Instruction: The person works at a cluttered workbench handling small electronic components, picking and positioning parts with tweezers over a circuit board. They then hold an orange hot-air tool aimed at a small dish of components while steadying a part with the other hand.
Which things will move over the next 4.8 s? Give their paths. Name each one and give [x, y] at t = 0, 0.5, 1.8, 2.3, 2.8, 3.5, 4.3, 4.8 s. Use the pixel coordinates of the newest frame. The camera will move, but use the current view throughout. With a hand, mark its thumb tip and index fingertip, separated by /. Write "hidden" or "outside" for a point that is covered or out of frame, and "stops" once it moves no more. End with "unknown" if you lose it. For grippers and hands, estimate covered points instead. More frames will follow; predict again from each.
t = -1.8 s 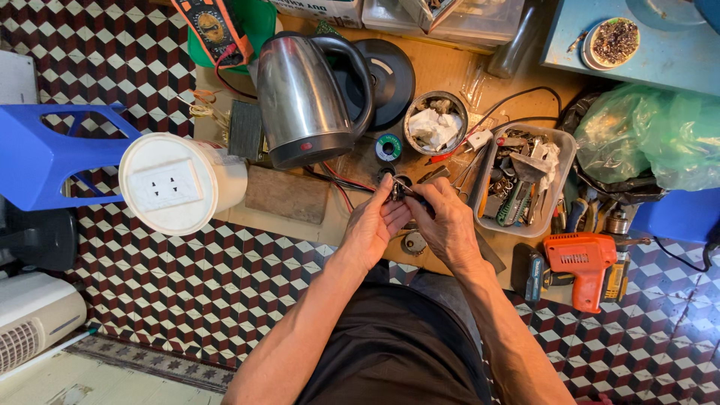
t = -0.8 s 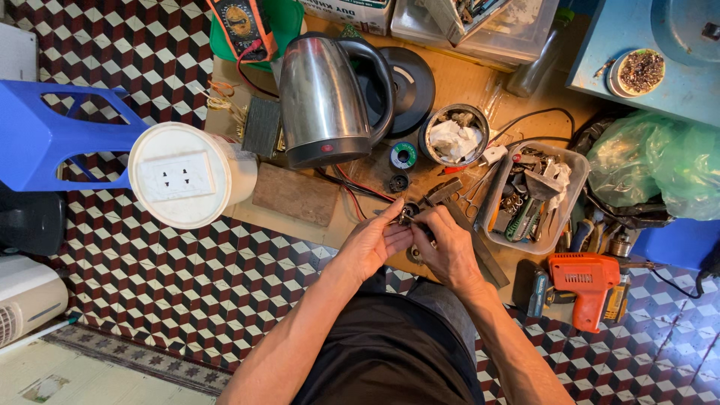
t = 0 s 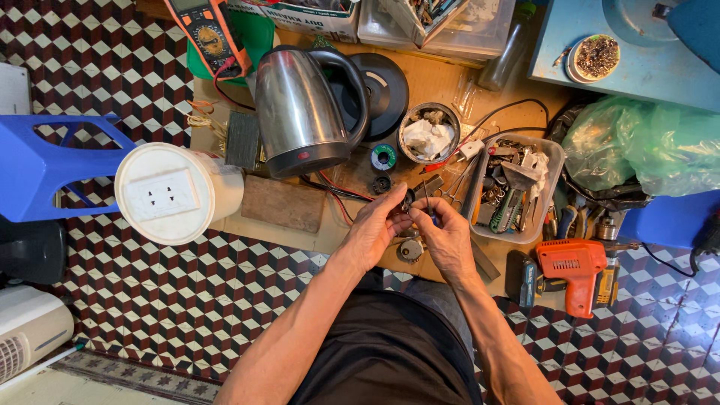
small round black kettle connector: [405, 201] [398, 206] [424, 210] [428, 202] [395, 210] [416, 206] [519, 202] [551, 191]
purple-handled tool: [431, 210] [422, 219] [438, 226] [436, 221] [438, 246] stops
blue-handled screwdriver: hidden hidden hidden hidden [452, 178] [480, 202] [586, 224] [633, 214]
left hand: [398, 189]/[404, 193] [389, 191]/[395, 202] [420, 194]/[423, 205] [422, 190]/[424, 199] [390, 199]/[392, 203] [399, 196]/[412, 199] [497, 186]/[510, 195] [527, 178]/[535, 186]
right hand: [414, 211]/[414, 208] [404, 214]/[407, 215] [431, 220]/[431, 216] [435, 214]/[437, 209] [441, 168]/[443, 172] [462, 221]/[455, 221] [516, 223]/[529, 202] [554, 209]/[558, 195]

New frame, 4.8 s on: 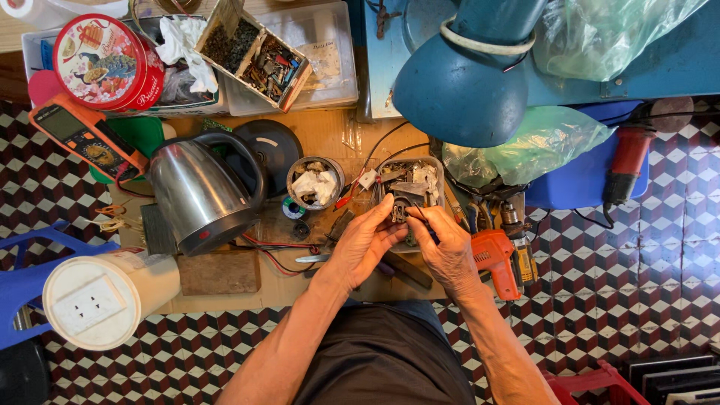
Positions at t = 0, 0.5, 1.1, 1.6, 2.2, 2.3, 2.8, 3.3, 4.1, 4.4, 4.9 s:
small round black kettle connector: [398, 210] [354, 220] [337, 208] stops
blue-handled screwdriver: [428, 225] [435, 214] [446, 212] [442, 228] [437, 225] [439, 214] [418, 231] [398, 239] stops
tiny metal contact piece: hidden hidden [424, 194] [424, 195] [409, 204] [380, 192] [347, 213] [365, 198] [313, 206] [332, 214] [311, 237]
left hand: [385, 201]/[401, 203] [347, 208]/[352, 206] [390, 210]/[388, 191] [417, 199]/[418, 185] [399, 208]/[400, 197] [372, 203]/[372, 194] [340, 220]/[340, 210] [360, 211]/[360, 201] [311, 211]/[311, 205] [329, 220]/[329, 214] [307, 242]/[306, 237]
right hand: [414, 221]/[414, 209] [427, 199]/[421, 205] [434, 195]/[429, 202] [439, 195]/[425, 204] [430, 208]/[421, 214] [437, 210]/[433, 215] [414, 237]/[420, 219] [428, 201]/[438, 204] [421, 221]/[424, 227] [421, 227]/[431, 224] [441, 219]/[440, 217]

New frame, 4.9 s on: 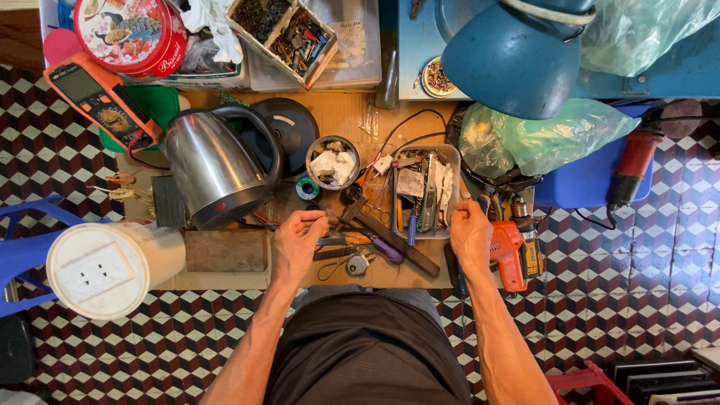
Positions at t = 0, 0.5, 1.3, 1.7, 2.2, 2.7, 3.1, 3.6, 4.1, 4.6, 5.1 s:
rectangular wooden block: [226, 251] [226, 251] [226, 251] [227, 256] [322, 170] [316, 155] [313, 160] stops
thin metal file: hidden hidden [260, 266] [295, 252] [343, 233] [396, 212] [379, 195] [359, 192] [359, 191] [354, 175] [355, 182]
tiny metal contact piece: [327, 216] [252, 270] hidden hidden hidden hidden hidden hidden hidden hidden hidden
left hand: [323, 220]/[322, 216] [248, 260]/[251, 260] [183, 265]/[173, 252] [203, 286]/[192, 271] [273, 220]/[267, 191] [319, 182]/[313, 154] [349, 179]/[347, 144] [351, 181]/[353, 148] [347, 182]/[345, 177] stops
right hand: [456, 206]/[454, 205] [437, 210]/[443, 209] [245, 242]/[243, 247] [222, 253]/[235, 250] [351, 173]/[349, 176] [390, 187]/[384, 180] [382, 199]/[380, 188] [363, 213]/[365, 192] [365, 222]/[366, 193] [360, 214]/[359, 184] [355, 214]/[359, 185]

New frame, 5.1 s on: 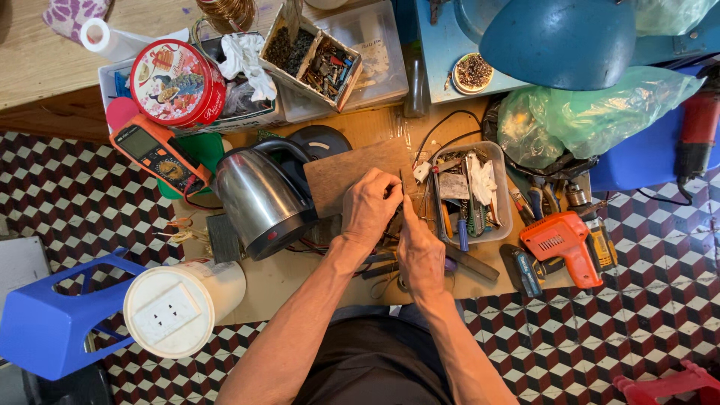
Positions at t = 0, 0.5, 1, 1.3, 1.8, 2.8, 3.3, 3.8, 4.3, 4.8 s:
thin metal file: [403, 187] [405, 171] [402, 195] [402, 191] [404, 172] [406, 190] [404, 186] [403, 164] [425, 195] [421, 194]
tiny metal contact piece: hidden hidden hidden hidden hidden hidden hidden hidden [399, 186] [405, 201]
left hand: [398, 186]/[395, 185] [398, 185]/[394, 185] [397, 186]/[393, 186] [398, 186]/[394, 188] [398, 184]/[393, 186] [399, 185]/[394, 186] [398, 185]/[393, 187] [399, 185]/[394, 186] [394, 182]/[391, 181] [397, 207]/[393, 203]
right hand: [407, 220]/[408, 189] [408, 217]/[410, 188] [405, 230]/[407, 199] [406, 222]/[408, 192] [407, 218]/[408, 189] [412, 227]/[411, 201] [412, 221]/[411, 195] [410, 200]/[411, 177] [424, 218]/[426, 200] [420, 198]/[415, 207]

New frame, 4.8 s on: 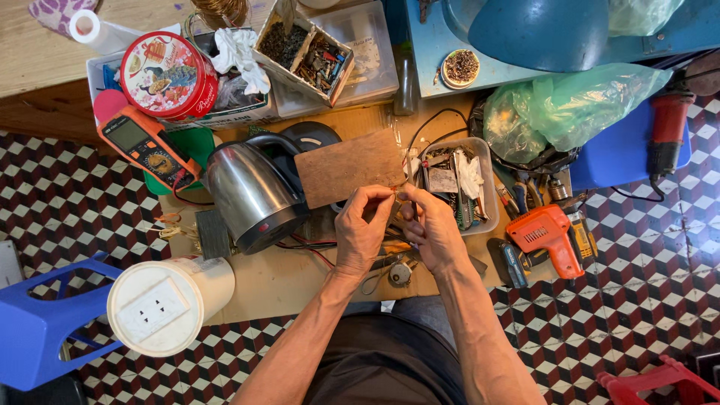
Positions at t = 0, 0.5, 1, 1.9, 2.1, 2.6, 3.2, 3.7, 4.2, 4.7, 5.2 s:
thin metal file: [412, 186] [417, 163] [397, 152] [400, 170] [397, 172] [395, 172] [396, 165] [394, 169] [385, 162] [391, 166] [400, 167]
tiny metal contact piece: [397, 192] [395, 186] [395, 178] [399, 177] [399, 177] [396, 175] [395, 171] [395, 173] [391, 170] [391, 169] [392, 164]
left hand: [390, 198]/[385, 194] [393, 196]/[385, 174] [392, 183]/[392, 182] [394, 179]/[394, 180] [394, 179]/[392, 181] [393, 178]/[384, 182] [391, 176]/[379, 183] [392, 176]/[381, 182] [388, 174]/[376, 181] stops
right hand: [412, 190]/[407, 199] [408, 184]/[407, 188] [400, 173]/[400, 180] [423, 188]/[410, 172] [420, 192]/[408, 175] [418, 194]/[406, 174] [423, 189]/[408, 170] [421, 191]/[402, 171] [412, 184]/[396, 166] [413, 185]/[398, 166] [422, 189]/[409, 171]

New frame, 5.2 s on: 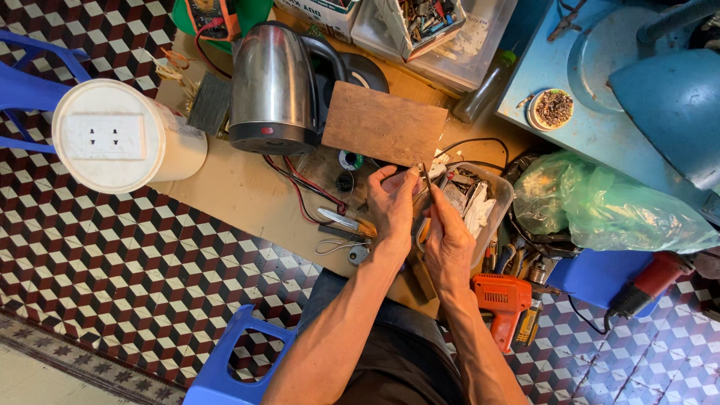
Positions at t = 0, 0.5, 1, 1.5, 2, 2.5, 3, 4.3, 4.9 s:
thin metal file: [428, 177] [418, 158] [419, 167] [431, 179] [429, 160] [435, 160] [468, 211] [553, 174] [550, 172]
tiny metal contact piece: [420, 168] [418, 169] [416, 168] [421, 168] [420, 165] [419, 164] [421, 171] [534, 151] [534, 155]
left hand: [412, 171]/[395, 170] [411, 170]/[396, 169] [413, 169]/[393, 168] [412, 168]/[393, 167] [413, 167]/[393, 166] [412, 168]/[393, 167] [417, 173]/[413, 167] [524, 153]/[524, 152] [524, 157]/[524, 156]
right hand: [433, 210]/[433, 186] [427, 195]/[425, 170] [429, 197]/[426, 171] [438, 213]/[438, 188] [435, 194]/[435, 171] [439, 187]/[447, 164] [468, 234]/[457, 222] [558, 196]/[563, 184] [553, 199]/[562, 185]

